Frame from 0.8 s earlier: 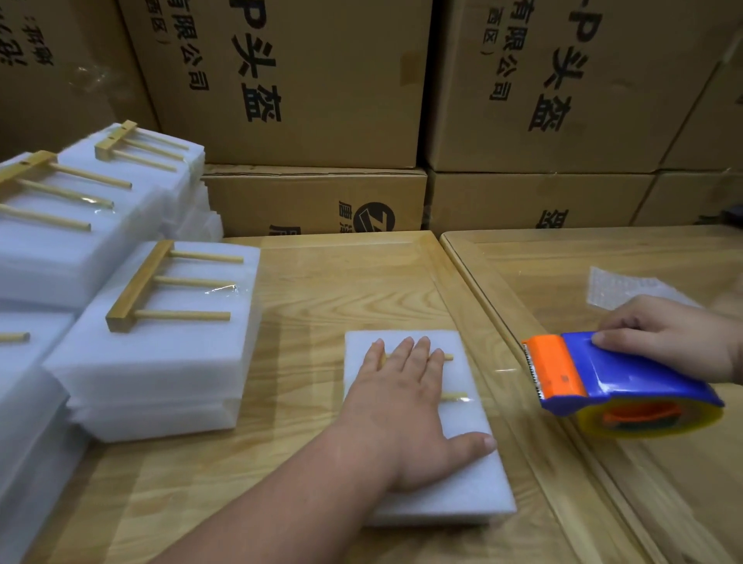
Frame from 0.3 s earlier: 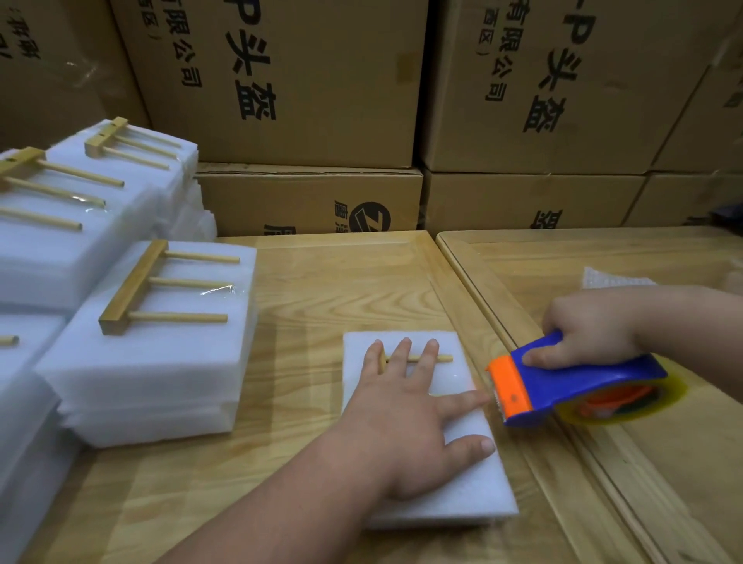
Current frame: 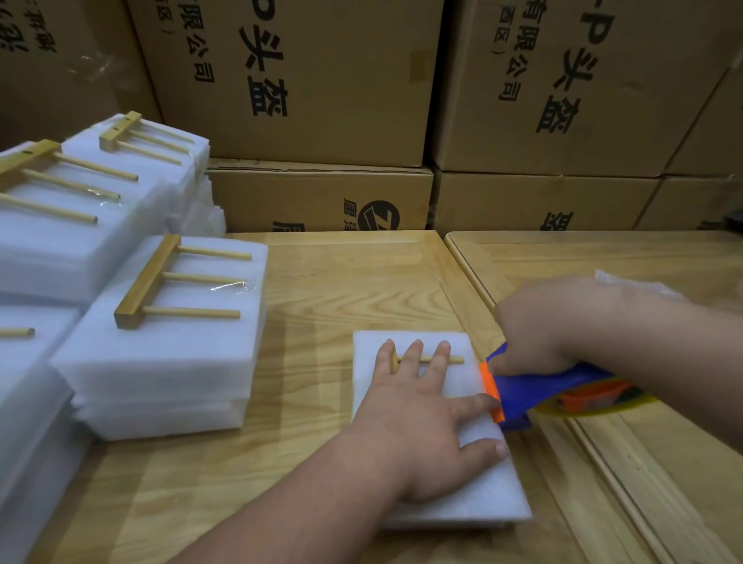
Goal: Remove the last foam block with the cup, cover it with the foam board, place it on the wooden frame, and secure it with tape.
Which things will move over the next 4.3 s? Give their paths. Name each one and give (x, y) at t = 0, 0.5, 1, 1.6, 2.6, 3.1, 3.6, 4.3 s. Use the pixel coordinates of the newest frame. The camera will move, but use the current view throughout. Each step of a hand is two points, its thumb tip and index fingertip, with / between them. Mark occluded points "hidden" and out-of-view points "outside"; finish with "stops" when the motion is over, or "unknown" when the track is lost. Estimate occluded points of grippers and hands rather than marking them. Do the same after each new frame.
blue and orange tape dispenser: (557, 391) (534, 400) (524, 401) (536, 400) (591, 392) stops
white foam block with wooden rack: (435, 427) (433, 428) (433, 431) (432, 429) (430, 431) (430, 433) (428, 428) (372, 313)
left hand: (503, 444)/(496, 390) (505, 444)/(494, 394) (505, 445)/(494, 398) (503, 445)/(495, 390) (488, 433)/(460, 357) (500, 413)/(477, 340) (368, 385)/(384, 385) (364, 478)/(350, 462)
right hand: (486, 362)/(521, 346) (487, 357)/(506, 345) (487, 349)/(499, 342) (497, 340)/(508, 340) (473, 391)/(470, 353) (475, 417)/(446, 395) (475, 452)/(485, 390) (371, 359)/(394, 306)

